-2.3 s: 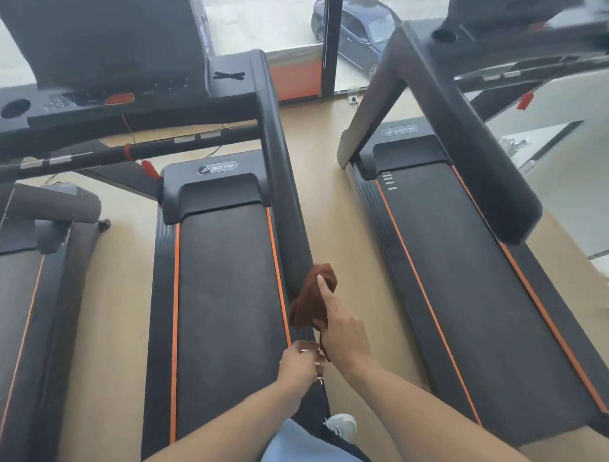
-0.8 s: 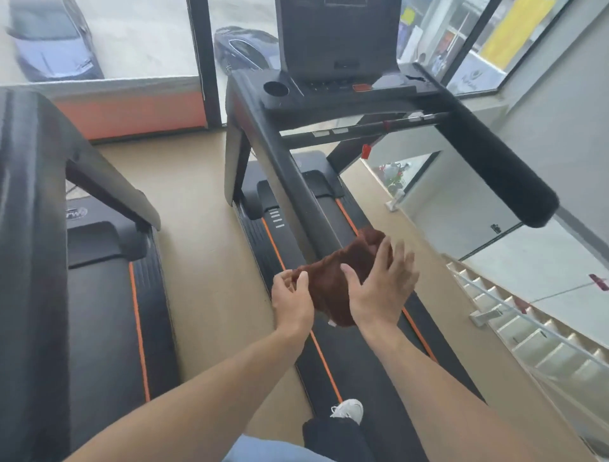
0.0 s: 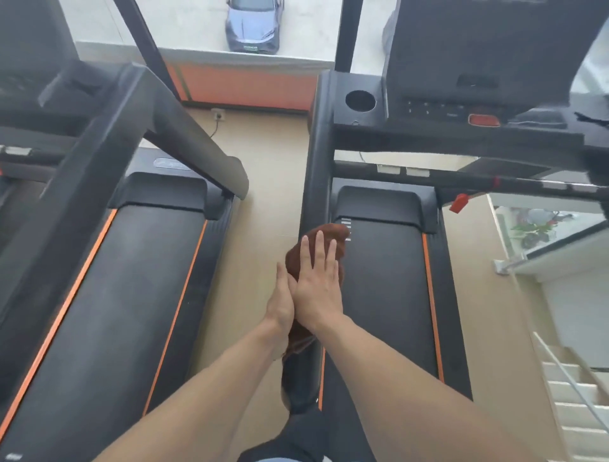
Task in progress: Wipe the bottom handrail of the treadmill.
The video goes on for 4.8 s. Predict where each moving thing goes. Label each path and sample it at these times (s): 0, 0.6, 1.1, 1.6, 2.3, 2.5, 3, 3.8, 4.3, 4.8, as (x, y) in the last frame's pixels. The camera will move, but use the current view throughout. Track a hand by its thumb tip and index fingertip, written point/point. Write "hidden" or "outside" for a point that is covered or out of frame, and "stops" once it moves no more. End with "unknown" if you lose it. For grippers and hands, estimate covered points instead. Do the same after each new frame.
brown cleaning cloth: (314, 271) (322, 167) (337, 94) (338, 75) (344, 113) (353, 118) (348, 118) (354, 121) (356, 122) (364, 114)
left hand: (281, 261)/(307, 268) (291, 145)/(307, 163) (324, 96)/(313, 104) (334, 70)/(314, 72) (320, 119)/(292, 120) (320, 118)/(294, 120) (324, 117)/(298, 117) stops
right hand: (286, 266)/(310, 235) (299, 164)/(310, 138) (312, 98)/(307, 86) (316, 71)/(310, 78) (338, 105)/(339, 87) (344, 120)/(344, 102) (338, 105)/(350, 95) (346, 108)/(348, 106) (351, 104)/(350, 98) (352, 118)/(354, 102)

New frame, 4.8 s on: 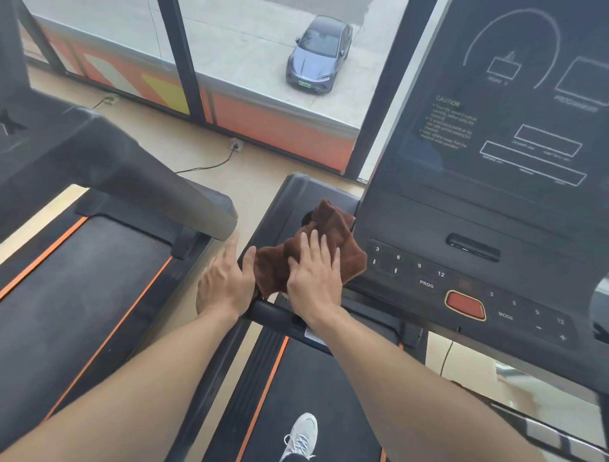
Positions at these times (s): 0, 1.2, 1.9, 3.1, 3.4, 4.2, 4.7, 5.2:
brown cleaning cloth: (314, 250) (295, 227) (186, 388) (191, 389) (220, 361) (208, 352) outside outside
left hand: (252, 247)/(235, 233) (243, 246)/(232, 236) (92, 361)/(129, 366) (134, 356)/(102, 323) (204, 336)/(208, 325) (118, 417)/(160, 421) outside outside
right hand: (295, 254)/(308, 230) (263, 216)/(281, 190) (119, 428)/(87, 416) (248, 380)/(270, 374) (185, 353)/(225, 341) (168, 356)/(248, 341) outside outside

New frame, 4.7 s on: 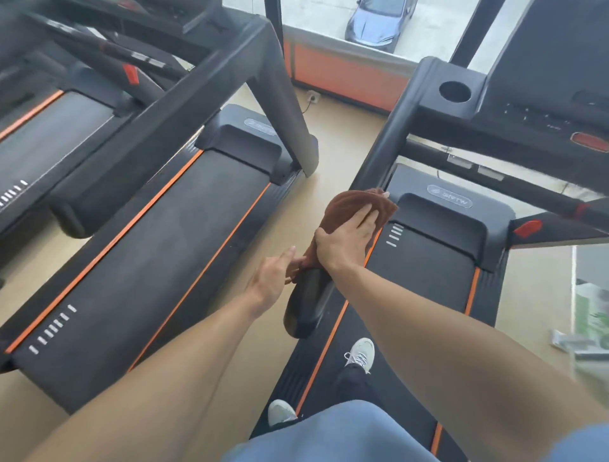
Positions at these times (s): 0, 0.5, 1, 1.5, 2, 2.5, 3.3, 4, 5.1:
brown cleaning cloth: (350, 219) (316, 261) (302, 298) (351, 273) (462, 200) (477, 140) (421, 170) (494, 196) (500, 185)
left hand: (291, 251)/(309, 263) (265, 295)/(286, 303) (270, 310)/(280, 323) (343, 249)/(348, 241) (446, 181)/(454, 185) (454, 139)/(456, 143) (421, 181)/(411, 179) (474, 193)/(486, 179) (410, 107)/(388, 113)
right hand: (321, 228)/(372, 206) (295, 273)/(346, 250) (281, 307)/(335, 284) (359, 276)/(354, 270) (479, 193)/(479, 182) (488, 138)/(508, 107) (418, 160)/(420, 153) (491, 193)/(488, 181) (496, 188)/(498, 177)

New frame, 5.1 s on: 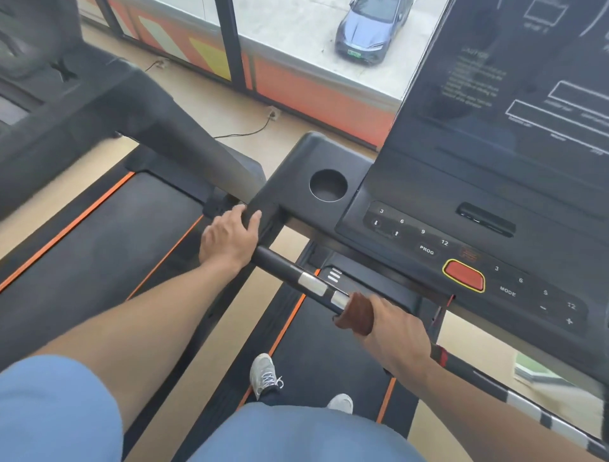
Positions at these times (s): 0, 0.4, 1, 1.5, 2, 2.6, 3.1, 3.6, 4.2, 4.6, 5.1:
brown cleaning cloth: (360, 315) (290, 276) (267, 263) (363, 316) (389, 342) (333, 306) (272, 271) (348, 309) (472, 401) (540, 459) (543, 419)
left hand: (257, 211)/(243, 207) (246, 208)/(244, 221) (251, 214)/(238, 196) (312, 276)/(285, 251) (343, 338)/(343, 319) (299, 294)/(329, 315) (263, 279)/(272, 283) (354, 313)/(349, 321) (477, 381)/(475, 393) (504, 415)/(505, 415) (488, 407)/(483, 383)
right hand: (354, 321)/(362, 303) (287, 288)/(296, 268) (273, 269)/(274, 249) (374, 330)/(377, 304) (391, 358)/(398, 311) (328, 312)/(342, 286) (265, 274)/(274, 251) (350, 323)/(350, 288) (541, 394)/(477, 358) outside/(606, 455) (572, 380)/(586, 344)

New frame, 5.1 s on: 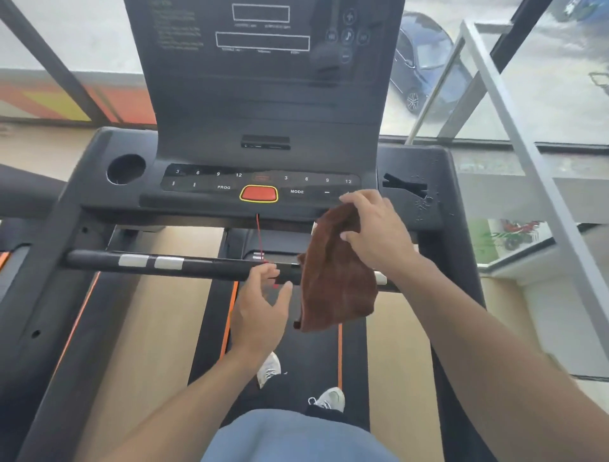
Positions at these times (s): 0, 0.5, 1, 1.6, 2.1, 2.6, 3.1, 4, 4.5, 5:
brown cleaning cloth: (335, 273) (293, 280) (279, 269) (384, 283) (278, 272) (367, 280) (345, 279) (379, 282) (389, 282) (403, 270)
left hand: (290, 285)/(279, 269) (265, 257)/(267, 233) (263, 257)/(269, 238) (268, 294)/(273, 260) (265, 288)/(267, 266) (273, 295)/(270, 261) (261, 288)/(268, 272) (275, 292)/(271, 248) (349, 265)/(344, 262) (402, 282)/(396, 278)
right hand: (342, 234)/(340, 202) (277, 291)/(289, 266) (268, 283)/(278, 257) (386, 288)/(391, 272) (277, 282)/(281, 261) (378, 291)/(377, 269) (343, 286)/(352, 267) (384, 289)/(380, 268) (402, 298)/(414, 262) (404, 295)/(414, 269)

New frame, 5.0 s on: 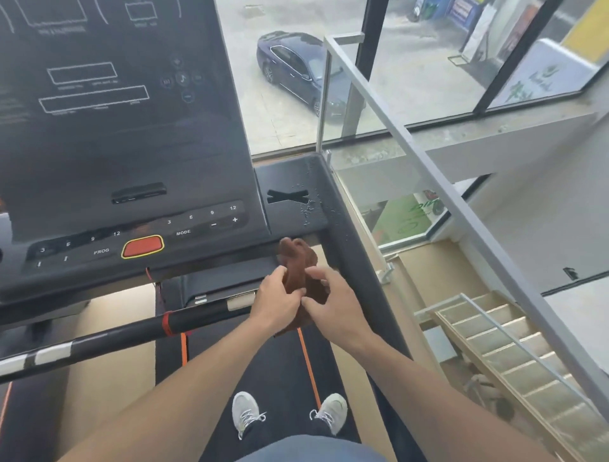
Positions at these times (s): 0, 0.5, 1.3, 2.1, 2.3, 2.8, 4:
brown cleaning cloth: (299, 276) (309, 281) (314, 200) (288, 191) (291, 199) (337, 242) (283, 158)
left hand: (303, 288)/(297, 285) (306, 276)/(302, 252) (268, 213)/(277, 184) (240, 220)/(243, 187) (260, 249)/(263, 214) (300, 260)/(313, 224) (294, 187)/(282, 153)
right hand: (304, 300)/(307, 272) (333, 277)/(333, 256) (290, 202)/(304, 179) (263, 181)/(259, 162) (274, 207)/(269, 186) (331, 240)/(357, 218) (282, 151)/(289, 160)

